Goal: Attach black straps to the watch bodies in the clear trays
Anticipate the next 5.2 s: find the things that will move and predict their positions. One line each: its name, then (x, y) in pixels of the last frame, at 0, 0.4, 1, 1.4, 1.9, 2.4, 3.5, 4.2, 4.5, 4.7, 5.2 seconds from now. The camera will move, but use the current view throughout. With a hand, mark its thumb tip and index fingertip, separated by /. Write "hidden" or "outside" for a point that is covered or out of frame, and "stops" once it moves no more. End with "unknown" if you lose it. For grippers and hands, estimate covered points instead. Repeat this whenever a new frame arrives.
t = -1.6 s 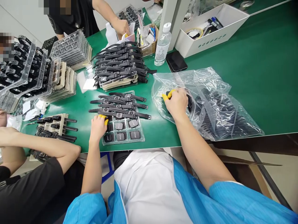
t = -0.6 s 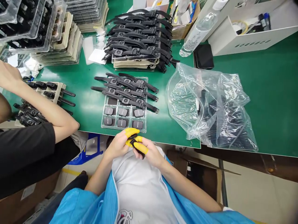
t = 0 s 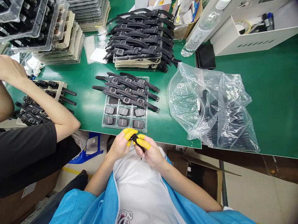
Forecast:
black watch body: (133, 137) (134, 137) (132, 136) (111, 129) (133, 138) (134, 138) (122, 130) (112, 100) stops
clear plastic bag of straps: (213, 107) (213, 107) (213, 107) (213, 107) (213, 107) (213, 107) (213, 107) (225, 107) (219, 107) (218, 107) (216, 106)
black perforated strap: (139, 145) (141, 145) (141, 145) (123, 137) (134, 149) (136, 148) hidden (99, 96) (96, 94) (95, 93) (98, 96)
black buckle strap: hidden hidden hidden (137, 146) (139, 143) (141, 146) (137, 136) (127, 102) stops
left hand: (130, 140)/(138, 132) (131, 141)/(139, 132) (132, 141)/(137, 131) (113, 131)/(113, 127) (129, 140)/(140, 132) (130, 140)/(140, 131) (119, 133)/(126, 126) (107, 99)/(110, 100) (106, 97)/(108, 100) (105, 97)/(106, 97) (108, 102)/(107, 95)
right hand: (137, 139)/(137, 144) (138, 138)/(140, 143) (139, 137)/(138, 142) (134, 143)/(134, 150) (134, 142)/(136, 146) (136, 140)/(137, 143) (139, 139)/(137, 139) (209, 103)/(225, 99) (201, 106)/(219, 102) (202, 107)/(213, 103) (199, 107)/(207, 100)

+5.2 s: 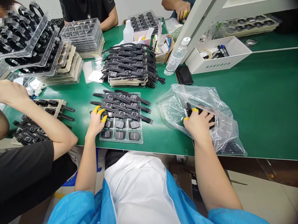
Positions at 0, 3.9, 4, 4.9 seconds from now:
bunch of black straps: (189, 111) hidden (203, 110) (166, 118)
left hand: (105, 116)/(105, 110) (98, 117)/(99, 114) (98, 117)/(99, 114) (119, 125)/(121, 120)

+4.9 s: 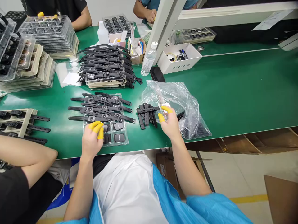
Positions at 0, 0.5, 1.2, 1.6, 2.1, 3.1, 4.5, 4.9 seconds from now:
black watch body: (118, 126) (118, 126) (117, 145) (118, 154) (118, 154) (120, 152) (87, 148) (120, 156)
black perforated strap: (151, 110) (151, 107) (127, 157) (126, 164) (126, 162) (129, 159) (108, 161) (121, 166)
left hand: (102, 130)/(104, 125) (118, 130)/(116, 129) (118, 148)/(119, 142) (116, 157)/(123, 148) (117, 157)/(122, 148) (118, 158)/(124, 146) (93, 147)/(91, 145) (117, 159)/(124, 149)
right hand: (160, 116)/(160, 107) (159, 113)/(156, 109) (124, 152)/(123, 154) (119, 160)/(122, 163) (121, 158)/(122, 161) (124, 153)/(126, 158) (121, 159)/(125, 163) (118, 161)/(121, 164)

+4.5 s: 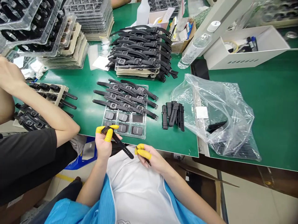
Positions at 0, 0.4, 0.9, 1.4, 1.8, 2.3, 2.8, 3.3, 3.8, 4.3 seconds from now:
black watch body: (106, 130) (135, 147) (136, 146) (136, 146) (136, 146) (133, 123) (138, 116) stops
black watch body: (123, 117) (123, 117) (123, 117) (123, 117) (123, 117) (123, 116) (123, 116) (123, 116) (118, 121) (130, 142)
black perforated strap: (123, 147) (134, 156) (134, 156) (132, 157) (131, 158) (120, 119) (126, 108) stops
black buckle strap: (144, 157) (141, 156) (143, 153) (143, 155) (144, 150) (147, 129) (150, 124) stops
left hand: (112, 130)/(110, 129) (132, 148)/(141, 141) (133, 149)/(141, 140) (134, 151)/(141, 144) (133, 150)/(141, 140) (121, 121)/(125, 121) (127, 110)/(127, 108) (122, 120)/(122, 117) (120, 123)/(121, 119) (132, 144)/(132, 140)
right hand: (136, 150)/(139, 154) (134, 151)/(136, 154) (138, 147)/(138, 151) (137, 147)/(138, 151) (135, 151)/(138, 150) (149, 131)/(146, 129) (154, 123)/(152, 120) (163, 118)/(167, 111) (163, 116)/(170, 109) (171, 122)/(177, 119)

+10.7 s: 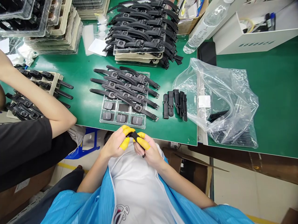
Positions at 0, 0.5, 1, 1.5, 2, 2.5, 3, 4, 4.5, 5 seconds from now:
black watch body: (130, 134) (130, 133) (125, 134) (99, 121) (131, 137) (131, 136) (131, 136) (132, 136) (134, 139) (131, 134)
black perforated strap: (139, 141) (138, 140) (141, 148) (114, 138) (127, 147) (128, 147) (128, 147) hidden hidden hidden
black buckle strap: hidden hidden hidden (137, 143) (138, 146) (138, 145) (138, 144) (138, 142) (139, 146) (142, 139)
left hand: (129, 139)/(136, 132) (129, 137)/(135, 129) (131, 137)/(129, 133) (105, 123)/(103, 118) (126, 138)/(138, 131) (127, 138)/(138, 131) (128, 139)/(139, 130) (130, 140)/(140, 131) (134, 143)/(137, 135) (127, 137)/(133, 125)
right hand: (138, 137)/(137, 142) (137, 137)/(136, 142) (136, 135)/(135, 142) (133, 142)/(133, 142) (132, 141)/(132, 143) (133, 139)/(133, 142) (134, 140)/(134, 143) (135, 137)/(137, 141) (135, 138)/(138, 147) (135, 141)/(137, 141)

